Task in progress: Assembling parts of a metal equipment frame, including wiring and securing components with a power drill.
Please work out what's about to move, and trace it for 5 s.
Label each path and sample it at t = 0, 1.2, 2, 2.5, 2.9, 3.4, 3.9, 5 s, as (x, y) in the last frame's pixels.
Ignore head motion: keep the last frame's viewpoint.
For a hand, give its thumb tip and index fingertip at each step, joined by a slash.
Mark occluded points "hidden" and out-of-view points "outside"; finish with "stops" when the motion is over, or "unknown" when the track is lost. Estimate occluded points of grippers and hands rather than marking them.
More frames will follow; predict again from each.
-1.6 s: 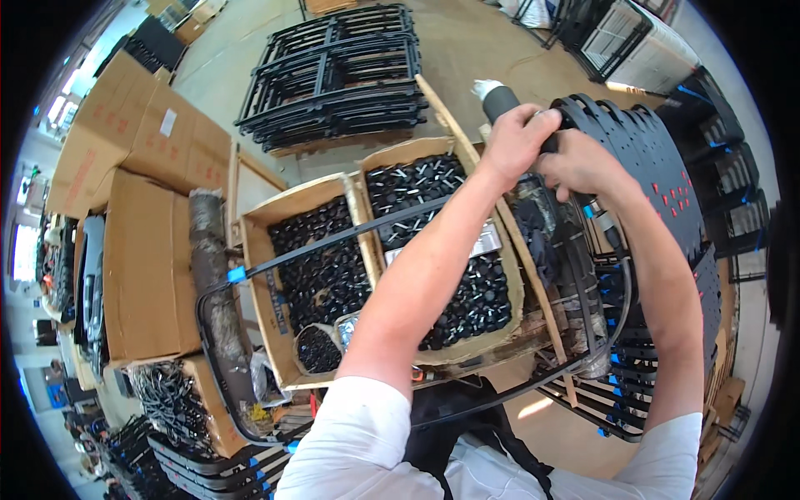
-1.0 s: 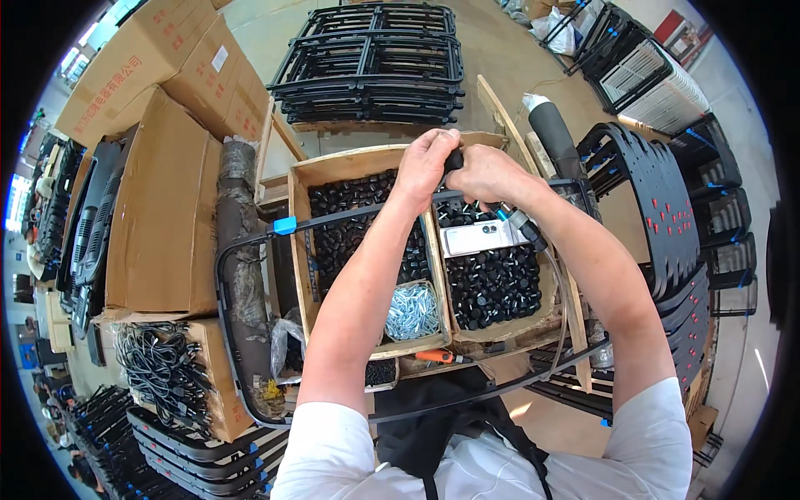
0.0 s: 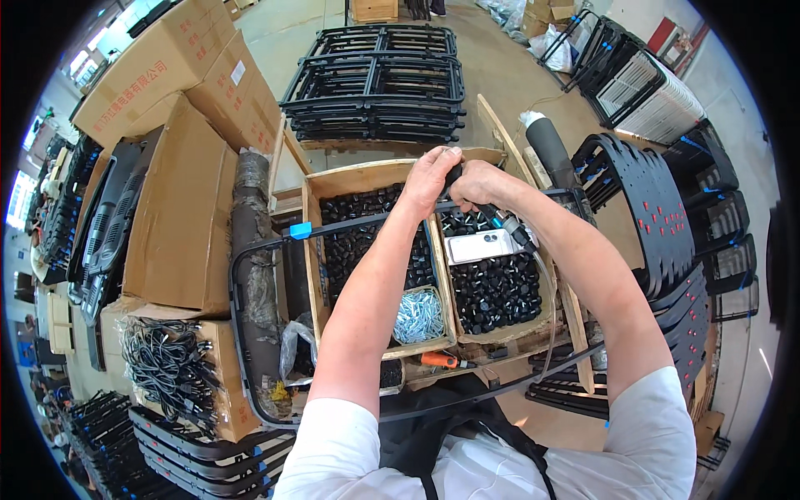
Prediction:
black pneumatic drill: (462, 182) (514, 421) (514, 418) (412, 369) (319, 303) (321, 294) (320, 289) (331, 304)
left hand: (455, 148)/(462, 156) (515, 411)/(517, 404) (520, 410)/(521, 403) (390, 346)/(398, 346) (311, 281)/(313, 292) (316, 273)/(313, 285) (315, 270)/(307, 280) (330, 284)/(315, 291)
right hand: (457, 200)/(460, 202) (505, 433)/(516, 428) (506, 430)/(515, 414) (424, 401)/(429, 356) (332, 327)/(324, 292) (334, 318)/(330, 281) (328, 315)/(326, 277) (345, 325)/(342, 297)

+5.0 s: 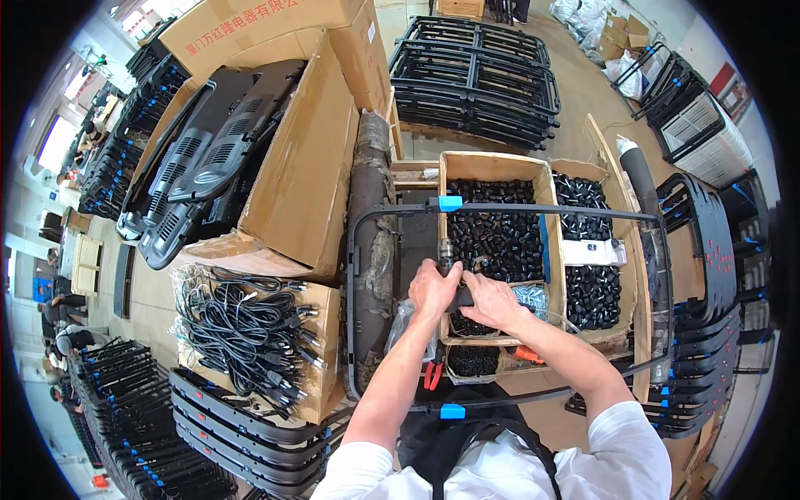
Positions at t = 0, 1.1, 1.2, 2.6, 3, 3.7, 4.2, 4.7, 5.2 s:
black pneumatic drill: (454, 285) (457, 270) (457, 270) (463, 318) (445, 446) (437, 429) stops
left hand: (458, 264)/(434, 270) (462, 253)/(438, 254) (462, 252)/(438, 254) (465, 307)/(445, 309) (445, 441)/(443, 443) (436, 425)/(431, 427) stops
right hand: (466, 308)/(468, 279) (467, 295)/(471, 256) (467, 295)/(471, 256) (475, 354)/(475, 324) (456, 472)/(456, 448) (444, 457)/(450, 433) (445, 453)/(452, 422) (442, 454)/(443, 436) (445, 457)/(445, 440)

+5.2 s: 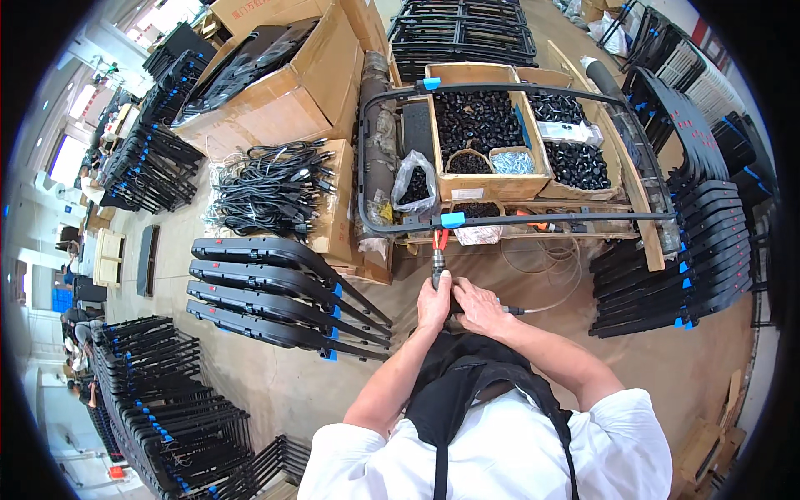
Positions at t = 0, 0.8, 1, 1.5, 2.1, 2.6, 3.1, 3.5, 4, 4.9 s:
black pneumatic drill: (449, 294) (463, 289) (463, 287) (464, 288) (462, 299) (577, 265) (586, 238) (599, 213) stops
black threaded leveling foot: hidden hidden hidden hidden hidden hidden hidden (564, 167) (609, 94) (614, 99)
black threaded leveling foot: hidden hidden hidden hidden hidden hidden hidden (586, 182) (586, 179) (658, 221)
left hand: (445, 273)/(442, 285) (462, 267)/(457, 281) (461, 265)/(456, 278) (462, 264)/(457, 276) (459, 282)/(459, 291) (558, 202)/(556, 202) (559, 198)/(547, 193) (565, 168)/(560, 164) (608, 96)/(606, 93) (613, 100)/(616, 97)
right hand: (460, 317)/(457, 292) (473, 312)/(477, 276) (473, 310)/(477, 270) (476, 306)/(470, 278) (476, 320)/(470, 295) (574, 281)/(586, 265) (599, 255)/(601, 247) (584, 190)/(583, 187) (592, 179)/(586, 180) (658, 223)/(660, 217)

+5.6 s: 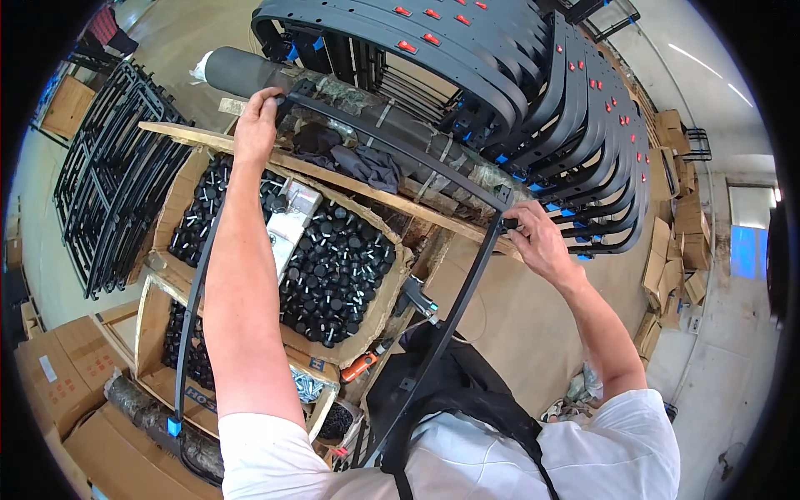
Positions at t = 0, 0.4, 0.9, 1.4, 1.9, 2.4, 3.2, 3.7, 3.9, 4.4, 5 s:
black threaded leveling foot: (278, 99) (280, 96) (277, 96) (281, 98) (272, 104) (274, 103) (276, 100) (300, 86) (298, 89) (285, 98) (279, 102)
left hand: (273, 99)/(276, 90) (275, 98)/(276, 90) (276, 98)/(274, 87) (279, 101)/(274, 89) (289, 97)/(267, 85) (216, 105)/(193, 110) (292, 279)/(290, 274) (263, 283)/(260, 277) (241, 260)/(234, 250) (237, 249)/(231, 239) (248, 228)/(237, 236)
right hand: (514, 233)/(508, 216) (507, 228)/(510, 212) (504, 226)/(519, 210) (524, 243)/(536, 235) (520, 227)/(525, 212) (499, 225)/(514, 217) (290, 96)/(282, 95) (307, 77)/(312, 76) (301, 88)/(304, 85) (291, 91)/(283, 81) (276, 99)/(297, 91)

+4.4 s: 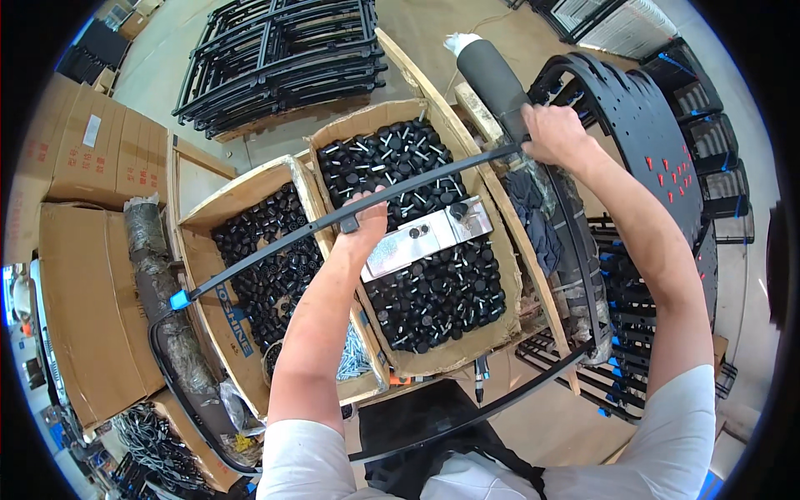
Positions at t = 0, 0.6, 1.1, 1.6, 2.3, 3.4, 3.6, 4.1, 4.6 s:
black threaded leveling foot: hidden hidden (391, 202) (359, 284) (299, 224) (289, 193) (294, 197) (296, 211) (293, 212)
black threaded leveling foot: hidden hidden (382, 206) (358, 278) (334, 403) (422, 443) (427, 440) (440, 433) (443, 423)
left hand: (376, 207)/(377, 195) (401, 200)/(384, 197) (389, 198)/(384, 200) (371, 273)/(376, 267) (336, 410)/(340, 392) (427, 453)/(430, 439) (429, 451)/(441, 440) (436, 445)/(445, 435) (439, 445)/(448, 432)
right hand: (537, 141)/(535, 127) (521, 134)/(535, 142) (500, 177)/(511, 172) (382, 282)/(367, 265) (321, 219)/(322, 198) (285, 192)/(292, 177) (303, 197)/(310, 180) (303, 202)/(330, 181) (310, 201)/(335, 175)

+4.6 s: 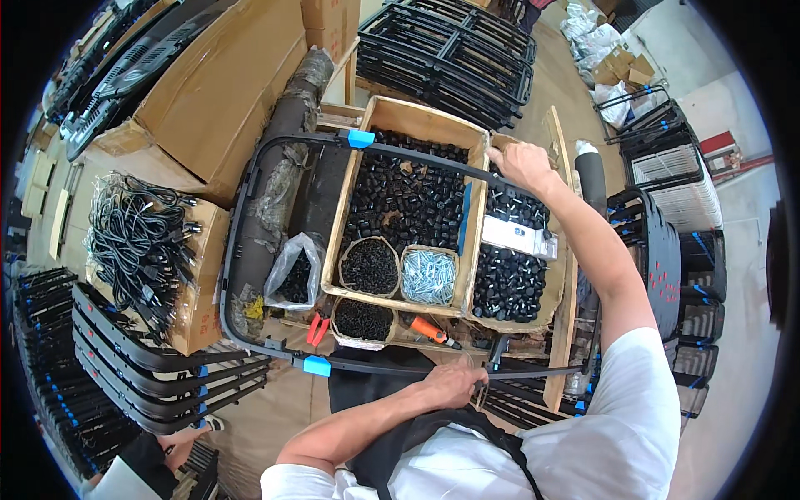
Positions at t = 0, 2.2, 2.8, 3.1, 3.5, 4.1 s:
bundled black power cord: hidden hidden (161, 188) (156, 177) (71, 232) (338, 353)
left hand: (472, 390)/(482, 381) (453, 369)/(476, 345) (160, 180)/(167, 180) (142, 171)/(149, 172) (74, 228)/(87, 229) (337, 372)/(333, 359)
right hand: (495, 163)/(513, 163) (497, 174)/(506, 160) (484, 373)/(504, 371) (480, 387)/(500, 367) (496, 381)/(503, 361) (497, 383)/(499, 378)

